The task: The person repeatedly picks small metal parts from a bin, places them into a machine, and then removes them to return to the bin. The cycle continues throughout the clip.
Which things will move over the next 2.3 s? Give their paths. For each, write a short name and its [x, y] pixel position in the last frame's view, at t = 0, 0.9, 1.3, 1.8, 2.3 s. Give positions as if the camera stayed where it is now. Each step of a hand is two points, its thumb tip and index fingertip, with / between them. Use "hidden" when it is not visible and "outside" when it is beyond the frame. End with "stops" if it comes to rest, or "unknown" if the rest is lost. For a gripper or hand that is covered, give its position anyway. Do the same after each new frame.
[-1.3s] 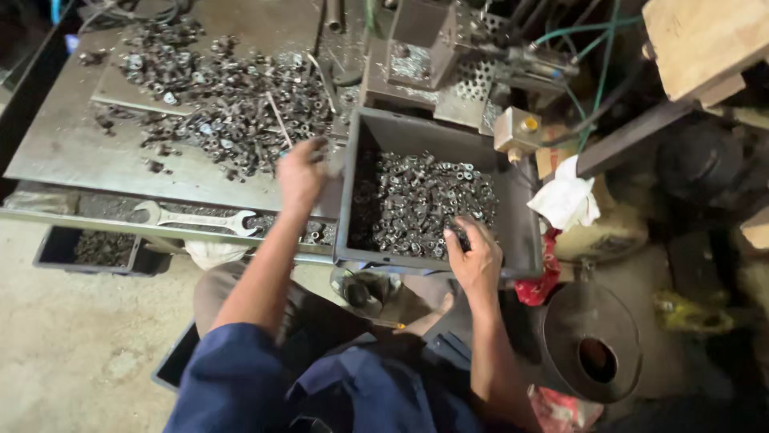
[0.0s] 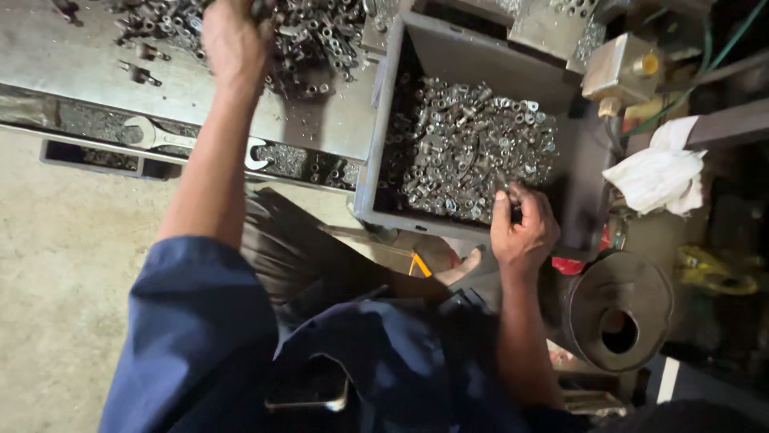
thin metal rod: hidden [455, 92] [544, 164] [514, 108] outside
handful of small metal parts: [513, 196] [504, 182] [513, 179] [510, 180] [514, 189]
left hand: [267, 7]/outside [421, 151]/[437, 123] [499, 205]/[519, 185] [485, 131]/[486, 117] outside
right hand: [504, 193]/[513, 186] [491, 186]/[507, 166] [507, 186]/[508, 170] [512, 187]/[520, 167] [502, 196]/[508, 187]

